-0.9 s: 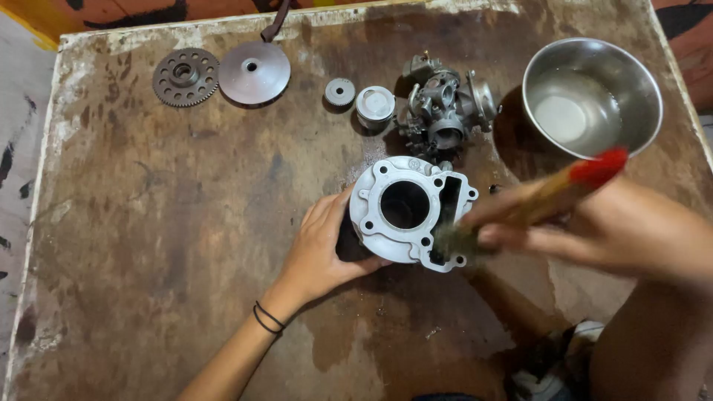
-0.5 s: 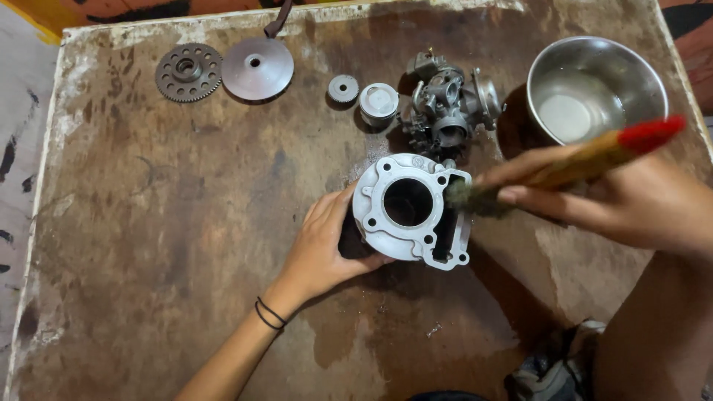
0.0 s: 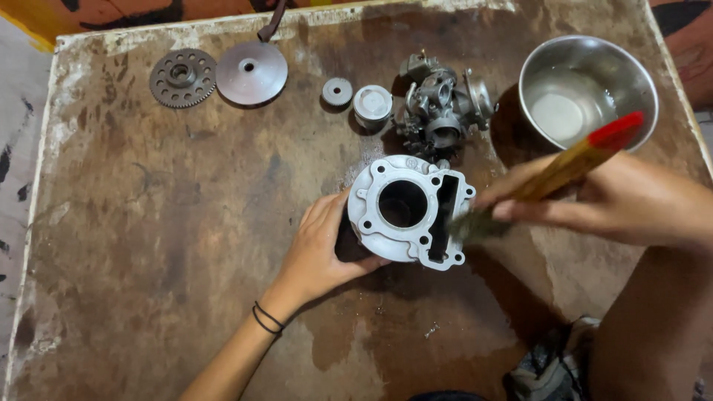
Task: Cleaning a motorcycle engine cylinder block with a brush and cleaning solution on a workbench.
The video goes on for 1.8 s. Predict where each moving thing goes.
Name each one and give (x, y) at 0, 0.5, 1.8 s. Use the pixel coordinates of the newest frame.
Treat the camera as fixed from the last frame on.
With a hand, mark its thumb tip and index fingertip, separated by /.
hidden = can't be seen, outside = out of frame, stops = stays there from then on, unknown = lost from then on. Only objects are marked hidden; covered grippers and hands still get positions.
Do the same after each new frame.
wooden paintbrush with red tip: (546, 182) (541, 202) (529, 209)
right hand: (513, 221)/(486, 206) (515, 249)/(488, 230) (508, 261)/(483, 251)

